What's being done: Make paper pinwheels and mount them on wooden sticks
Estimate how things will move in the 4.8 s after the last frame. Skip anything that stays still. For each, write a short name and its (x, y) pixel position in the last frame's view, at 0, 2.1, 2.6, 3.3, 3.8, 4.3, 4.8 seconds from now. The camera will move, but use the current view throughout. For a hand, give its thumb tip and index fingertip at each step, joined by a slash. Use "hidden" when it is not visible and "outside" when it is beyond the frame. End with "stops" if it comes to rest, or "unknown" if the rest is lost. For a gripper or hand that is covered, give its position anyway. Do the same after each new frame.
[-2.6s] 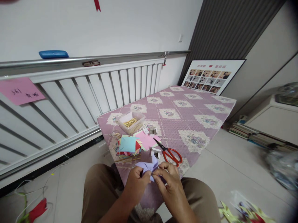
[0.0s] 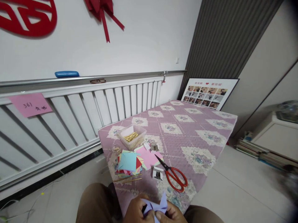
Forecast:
purple paper pinwheel: (156, 208) (112, 193) (118, 197) (130, 204) (141, 219) (139, 222) (136, 222)
wooden stick: (130, 181) (133, 178) (139, 199) (150, 219) outside outside outside
left hand: (149, 213)/(150, 204) (112, 190)/(111, 189) unknown

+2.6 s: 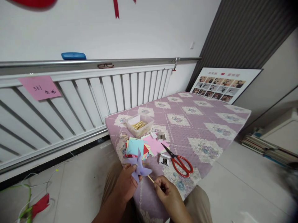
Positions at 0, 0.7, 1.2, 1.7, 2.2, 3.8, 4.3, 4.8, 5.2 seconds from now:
purple paper pinwheel: (131, 177) (144, 183) (156, 197) (153, 200) (151, 199) (147, 192) (149, 198) (154, 206) (151, 208)
wooden stick: (152, 180) (165, 197) (168, 205) (161, 205) (159, 205) (170, 203) (181, 210) (166, 212) (161, 216)
right hand: (155, 183)/(158, 189) (161, 191)/(162, 200) (165, 197)/(165, 207) (158, 198)/(159, 207) (156, 202)/(157, 209) (167, 200)/(167, 203) (177, 202)/(171, 199) (165, 208)/(159, 217) (159, 212)/(158, 222)

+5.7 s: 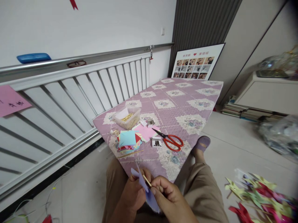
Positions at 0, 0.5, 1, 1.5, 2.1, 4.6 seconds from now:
purple paper pinwheel: (144, 185) (144, 184) (144, 185) (143, 185) (143, 185) (152, 168)
wooden stick: (151, 186) (151, 186) (151, 185) (150, 185) (149, 185) (161, 191)
right hand: (149, 185)/(153, 195) (149, 185)/(153, 195) (151, 184)/(151, 194) (151, 187)/(152, 196) (151, 187)/(150, 195) (152, 175)/(154, 181)

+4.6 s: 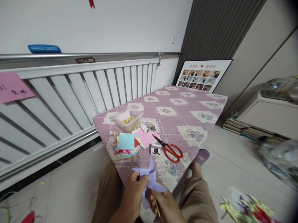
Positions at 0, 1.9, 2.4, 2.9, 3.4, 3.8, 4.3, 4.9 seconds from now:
purple paper pinwheel: (149, 177) (164, 125) stops
wooden stick: (156, 204) (170, 131) stops
small open grey pin box: hidden (154, 125) (152, 124) (140, 127) stops
right hand: (148, 185)/(150, 192) (156, 126)/(159, 121) (155, 123)/(157, 119) (141, 124)/(142, 123) (152, 148)/(150, 147) (151, 160)/(149, 161) stops

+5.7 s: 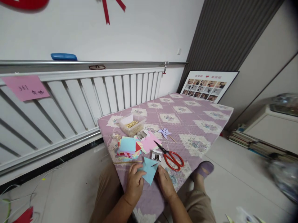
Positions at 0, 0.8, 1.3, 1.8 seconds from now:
left hand: (138, 175)/(146, 173) (141, 167)/(144, 163) (144, 165)/(145, 165) (143, 165)/(143, 164)
right hand: (157, 166)/(149, 164) (154, 170)/(151, 167) (156, 168)/(153, 169) (166, 164)/(164, 165)

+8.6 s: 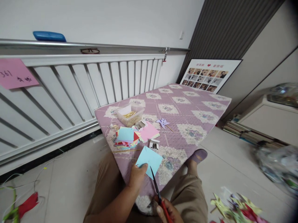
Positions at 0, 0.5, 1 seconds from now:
light blue paper square: hidden (145, 164) (149, 181)
red-handled scissors: hidden (181, 201) (167, 183)

